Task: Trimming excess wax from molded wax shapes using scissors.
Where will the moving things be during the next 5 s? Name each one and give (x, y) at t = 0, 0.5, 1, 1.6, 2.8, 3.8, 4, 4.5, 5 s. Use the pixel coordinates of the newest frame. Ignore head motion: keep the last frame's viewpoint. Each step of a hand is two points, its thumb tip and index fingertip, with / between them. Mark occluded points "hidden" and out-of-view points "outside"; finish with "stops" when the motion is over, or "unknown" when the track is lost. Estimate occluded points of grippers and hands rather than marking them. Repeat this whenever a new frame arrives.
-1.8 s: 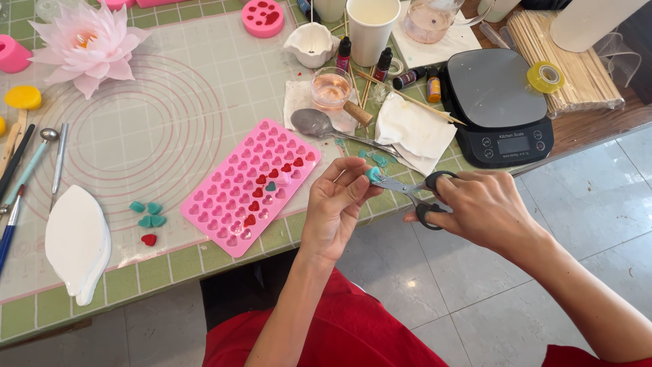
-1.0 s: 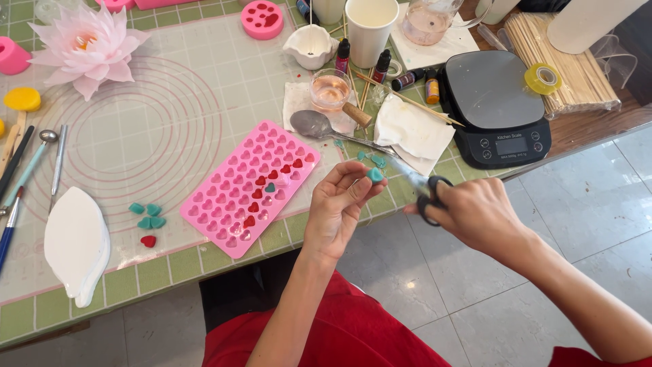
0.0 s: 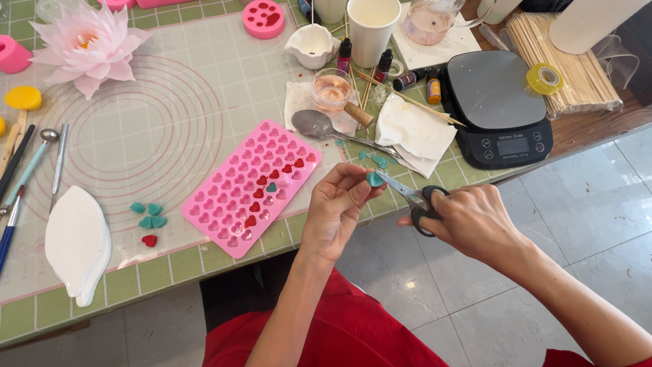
black-handled scissors: (414, 200) (406, 165) (410, 171) (368, 167) (343, 152) (310, 159) (309, 157) (304, 156) (360, 144)
pink silicone heart mold: (252, 188) (252, 188) (252, 188) (252, 188) (252, 174) (247, 177) (249, 176) (251, 182) (253, 184)
teal wax heart: (375, 179) (375, 179) (364, 175) (127, 194) (131, 221) stops
teal wax heart: (272, 188) (272, 188) (272, 188) (272, 188) hidden (265, 180) (263, 179) (266, 179) (308, 158)
left hand: (364, 185)/(362, 172) (373, 187)/(363, 159) (362, 183)/(361, 164) (128, 198)/(127, 193) (300, 185)/(284, 180) (266, 191)/(257, 178) (272, 185)/(260, 173) (267, 185)/(262, 173) (308, 167)/(311, 154)
right hand: (418, 218)/(448, 215) (387, 179)/(390, 193) (397, 186)/(392, 187) (364, 189)/(372, 192) (320, 163)/(323, 167) (285, 185)/(299, 165) (287, 183)/(299, 163) (287, 185)/(294, 165) (341, 152)/(339, 148)

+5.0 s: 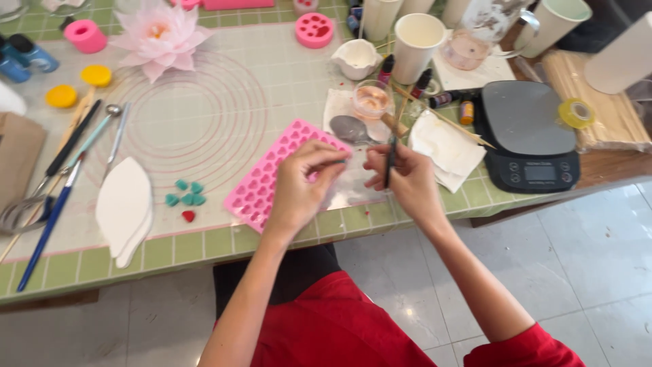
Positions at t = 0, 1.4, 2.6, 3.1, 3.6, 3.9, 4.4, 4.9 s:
black-handled scissors: (392, 153) (450, 170) (421, 195) (440, 187) (435, 179) (463, 172) (457, 177) (436, 173)
teal wax heart: (343, 160) (383, 156) (395, 163) (394, 163) (404, 177) (406, 176) (404, 176) hidden
left hand: (343, 168)/(348, 156) (379, 165)/(376, 154) (394, 174)/(390, 166) (382, 166)/(387, 153) (396, 182)/(400, 172) (395, 178)/(399, 169) (397, 167)/(403, 163) (394, 173)/(403, 160)
right hand: (374, 158)/(371, 155) (428, 186)/(438, 189) (406, 215)/(445, 218) (423, 200)/(433, 218) (406, 186)/(406, 174) (422, 167)/(409, 168) (414, 174)/(406, 174) (415, 181)/(420, 183)

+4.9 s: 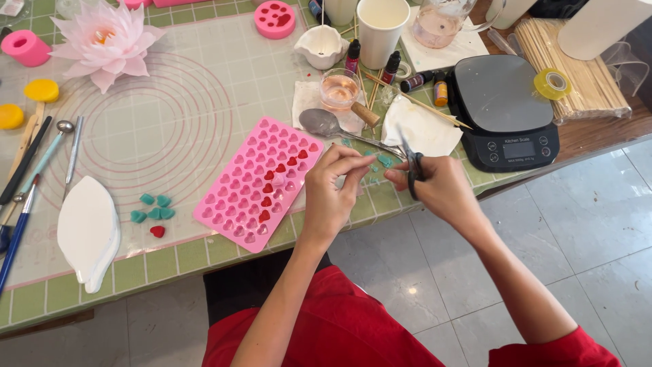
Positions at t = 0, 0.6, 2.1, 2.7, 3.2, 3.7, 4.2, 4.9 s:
black-handled scissors: (412, 163) (420, 155) (344, 143) (300, 171) (273, 190) (275, 189) (277, 181) (287, 157)
pink silicone heart mold: (260, 183) (260, 183) (256, 170) (255, 171) (262, 168) stops
red wax heart: (264, 215) (264, 215) (264, 215) (264, 215) (244, 199) (247, 193) (248, 189) (259, 179)
left hand: (366, 168)/(373, 154) (171, 183)/(170, 173) (279, 209)/(268, 182) (229, 205)/(191, 182) (238, 200)/(194, 171) (234, 198)/(202, 173) (233, 200)/(207, 173) (236, 201)/(213, 168)
right hand: (390, 174)/(396, 174) (409, 167)/(408, 169) (319, 170)/(329, 163) (284, 183)/(296, 179) (254, 205)/(269, 196) (252, 199)/(277, 197) (254, 195)/(257, 192) (266, 174)/(267, 179)

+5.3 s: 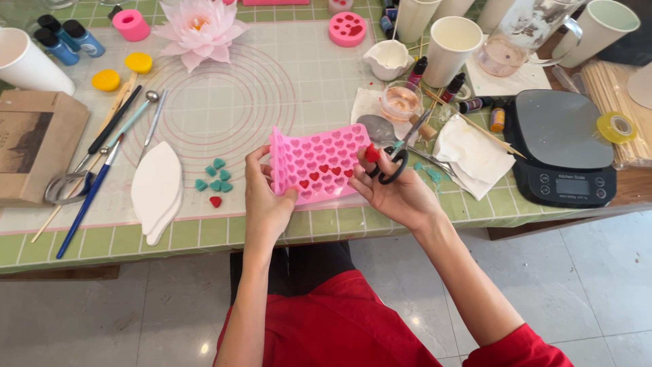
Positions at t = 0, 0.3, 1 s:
black-handled scissors: (401, 151) (444, 163) (457, 164)
red wax heart: (372, 154) (400, 178) (408, 184)
left hand: (295, 189)/(268, 149) (291, 193)/(272, 145) (302, 181)/(282, 156)
right hand: (386, 154)/(374, 151) (416, 181)/(417, 176) (422, 185)/(438, 183)

